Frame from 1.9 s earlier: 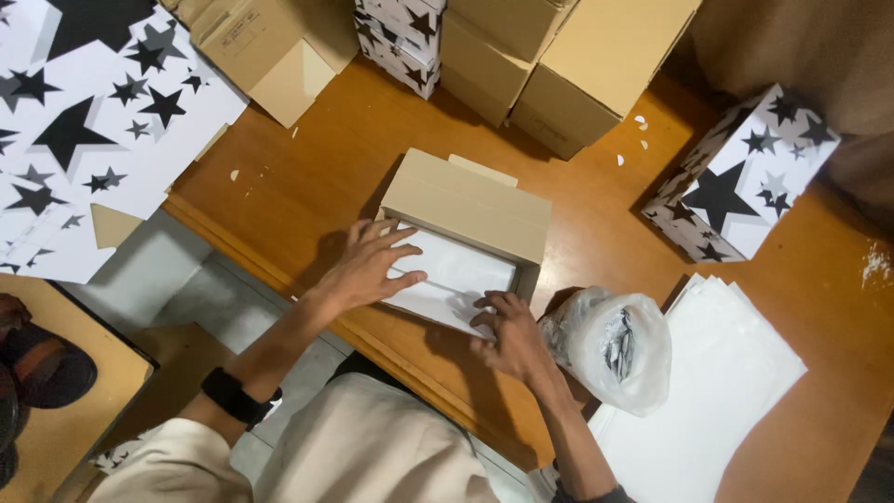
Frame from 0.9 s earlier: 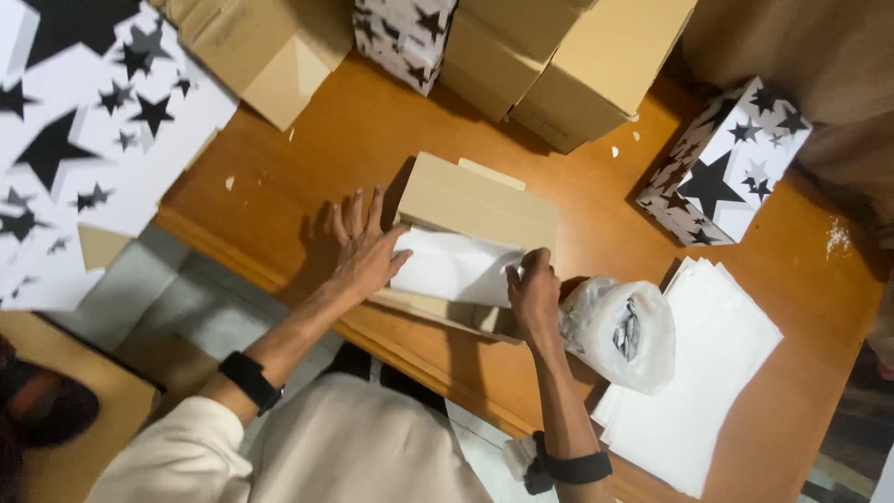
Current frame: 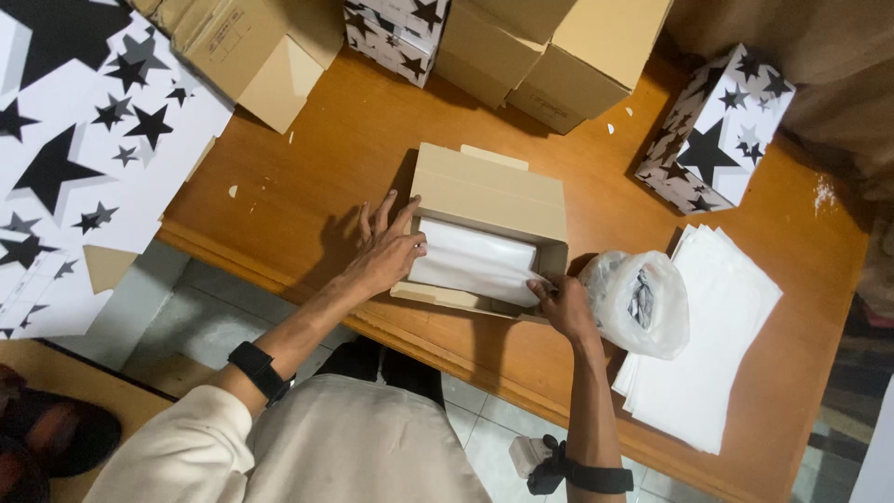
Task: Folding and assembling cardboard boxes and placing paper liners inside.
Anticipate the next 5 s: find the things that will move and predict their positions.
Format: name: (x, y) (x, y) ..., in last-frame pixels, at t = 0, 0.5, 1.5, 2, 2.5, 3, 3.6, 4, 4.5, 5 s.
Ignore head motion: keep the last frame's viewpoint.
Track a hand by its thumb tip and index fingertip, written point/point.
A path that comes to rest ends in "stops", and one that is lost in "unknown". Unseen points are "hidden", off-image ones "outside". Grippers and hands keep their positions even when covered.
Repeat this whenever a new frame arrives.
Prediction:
brown cardboard box: (482, 231) (472, 238) (491, 260) (466, 268) (452, 267) (448, 278) (451, 268) (447, 278) (446, 283) (456, 266)
left hand: (422, 256)/(418, 253) (412, 223)/(373, 194) (392, 215)/(402, 210) (418, 318)/(383, 236) (411, 315)/(386, 247) (421, 331)/(419, 265) (394, 295)/(366, 238) (387, 292)/(363, 235) (411, 233)/(397, 210) (397, 302)/(388, 243)
right hand: (529, 282)/(539, 284) (551, 243)/(569, 226) (570, 272)/(587, 225) (509, 318)/(543, 284) (471, 324)/(496, 304) (456, 330)/(488, 296) (513, 312)/(528, 299) (540, 326)/(540, 299) (490, 339)/(504, 314) (506, 328)/(540, 305)

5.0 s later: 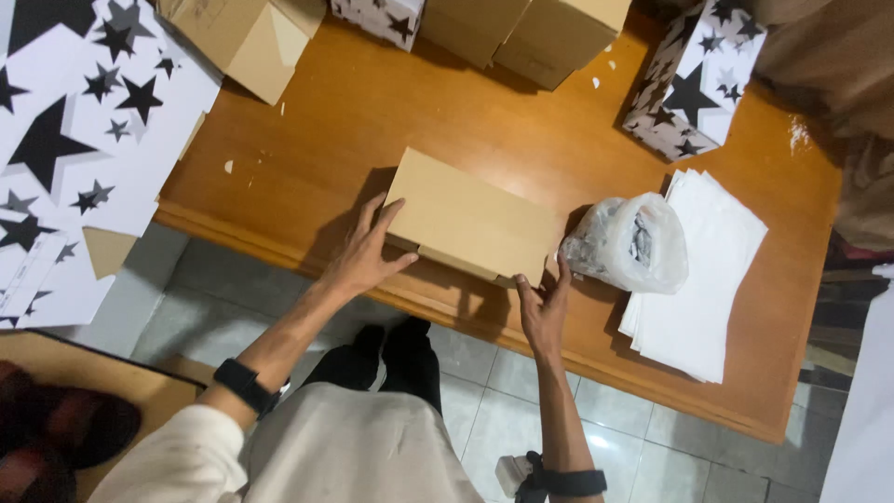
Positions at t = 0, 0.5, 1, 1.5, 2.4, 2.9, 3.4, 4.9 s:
brown cardboard box: (469, 219) (474, 223) (471, 217) (476, 214) (526, 192) (697, 69) outside outside
left hand: (414, 259)/(400, 199) (431, 260)/(407, 208) (432, 248)/(417, 220) (431, 260)/(420, 221) (435, 145)/(415, 132) (604, 204)/(592, 124) (592, 94)/(540, 33) (482, 335)/(489, 297)
right hand: (523, 278)/(554, 254) (493, 278)/(519, 260) (496, 273)/(517, 267) (484, 291)/(505, 263) (605, 237)/(619, 216) (689, 179)/(678, 172) (605, 78)/(635, 50) (577, 349)/(605, 326)

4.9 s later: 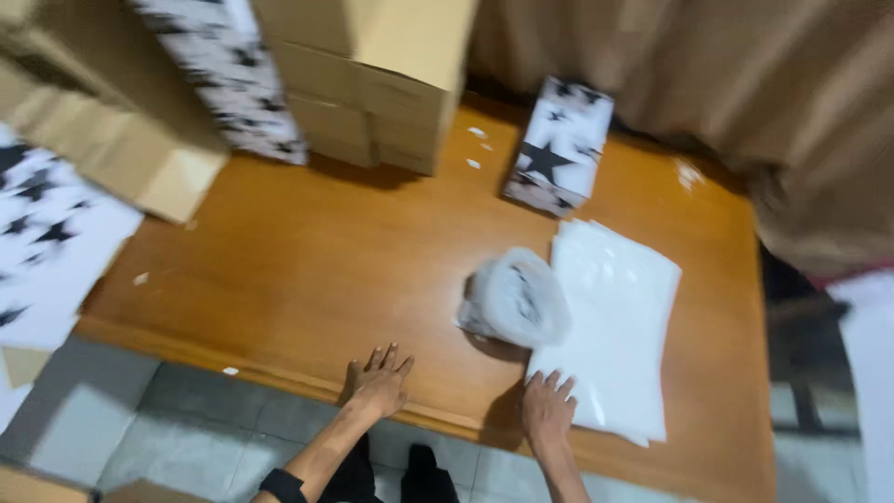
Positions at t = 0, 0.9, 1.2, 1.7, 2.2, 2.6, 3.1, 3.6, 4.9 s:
brown cardboard box: hidden (162, 58) (159, 42) (162, 105) (329, 294) (365, 315) (355, 309) (353, 307) (334, 315)
left hand: (402, 396)/(410, 357) (166, 242)/(128, 215) (174, 226)/(143, 199) (182, 214)/(158, 195) (266, 282)/(228, 250) (325, 337)/(320, 294) (343, 328)/(320, 287) (331, 311)/(320, 297) (255, 367)/(265, 302)
right hand: (510, 401)/(537, 373) (130, 190)/(134, 168) (133, 178)/(141, 144) (253, 211)/(242, 195) (452, 303)/(443, 285) (416, 341)/(435, 302) (399, 351)/(434, 302) (387, 331)/(439, 277) (391, 368)/(406, 313)

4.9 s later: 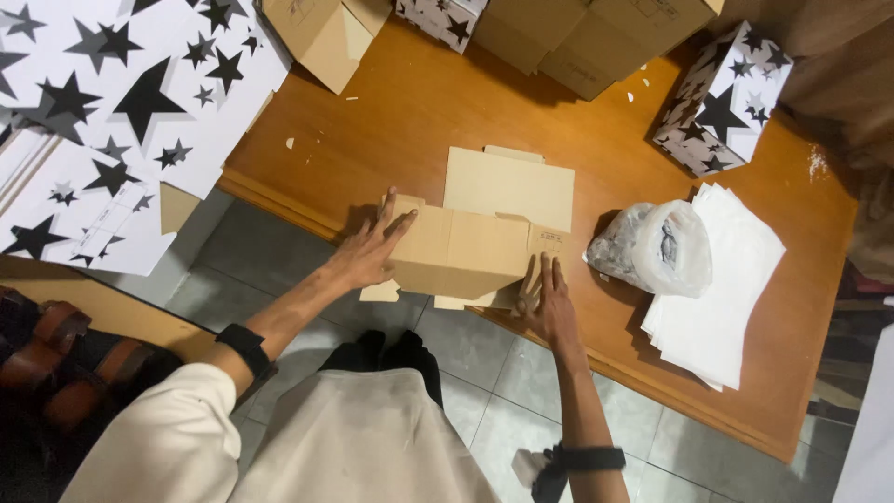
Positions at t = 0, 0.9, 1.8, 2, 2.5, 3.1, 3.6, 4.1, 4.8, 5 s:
brown cardboard box: (475, 238) (488, 253) (492, 233) (487, 213) (479, 203) (480, 198) (490, 197) stops
left hand: (388, 272)/(415, 210) (415, 222)/(418, 175) (462, 240)/(477, 213) (463, 228)/(472, 169) (465, 196)/(469, 168) (437, 221)/(408, 145) (433, 213)/(423, 193) (439, 220)/(451, 181) (457, 236)/(449, 198) (444, 205)/(431, 159)
right hand: (515, 300)/(542, 252) (601, 269)/(588, 254) (527, 282)/(541, 272) (529, 280)/(540, 272) (519, 272)/(534, 227) (511, 247)/(515, 225) (540, 245)/(583, 198) (532, 253)/(562, 211) (499, 269)/(516, 239) (507, 262)/(532, 219)

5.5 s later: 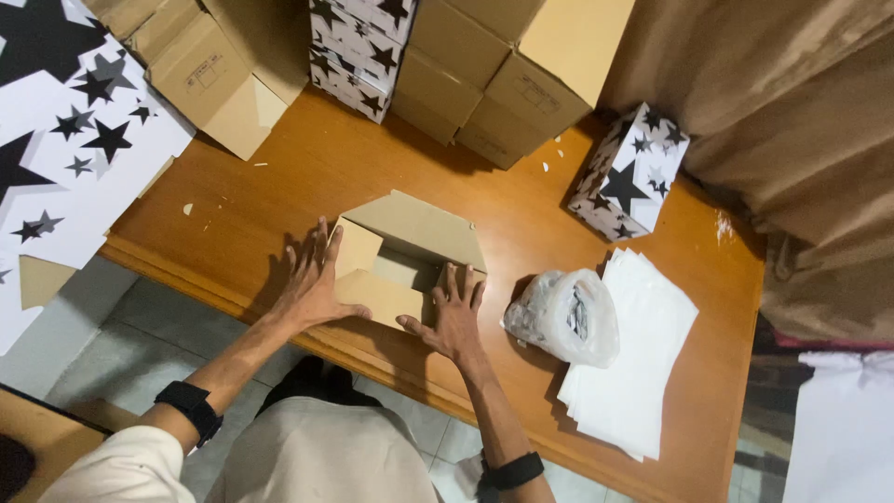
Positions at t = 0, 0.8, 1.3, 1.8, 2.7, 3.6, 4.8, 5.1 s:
brown cardboard box: (408, 265) (388, 286) (401, 277) (416, 242) (439, 273) stops
white paper liner: hidden hidden hidden hidden (634, 359) (630, 355) (663, 416) (562, 328)
left hand: (369, 315)/(338, 227) (364, 311)/(344, 236) (355, 275)/(318, 220) (325, 234)/(329, 235) (356, 317)/(354, 283) (563, 416)/(556, 378) (600, 373)/(598, 389) (491, 313)/(496, 299)
right hand: (402, 321)/(432, 289) (421, 306)/(424, 293) (456, 284)/(494, 268) (540, 315)/(512, 304) (498, 354)/(506, 342) (619, 418)/(633, 424) (708, 452)/(694, 415) (601, 415)/(576, 363)

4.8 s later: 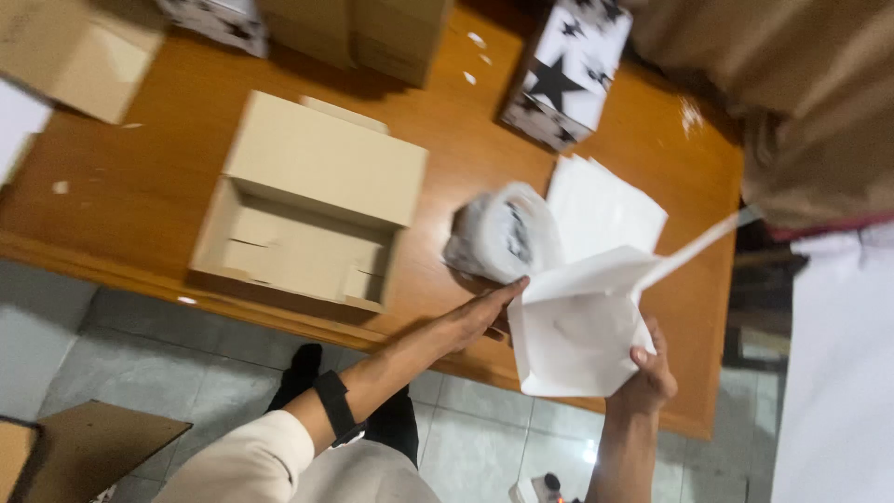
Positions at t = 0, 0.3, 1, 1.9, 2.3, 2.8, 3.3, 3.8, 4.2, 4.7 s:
white paper liner: (587, 319) (464, 243) (296, 238) (300, 240) (322, 258) (333, 269) (321, 282) (319, 247) (324, 248) (327, 263)
small white sachet: hidden hidden hidden hidden hidden hidden (414, 262) (326, 254) hidden hidden
left hand: (522, 286)/(532, 305) (397, 243)/(406, 228) (249, 240)/(237, 221) (290, 251)/(303, 217) (288, 256)/(304, 223) (310, 301)/(300, 212) (311, 312)/(295, 219) (274, 259)/(272, 240) (289, 223)/(303, 200) (287, 216)/(268, 172)
right hand: (636, 349)/(624, 313) (515, 329)/(492, 280) (361, 270)/(403, 217) (338, 257)/(330, 238) (494, 274)/(496, 252) (497, 255)/(502, 257) (429, 272)/(433, 254) (348, 306)/(352, 283) (379, 239)/(379, 217) (419, 220)/(442, 210)

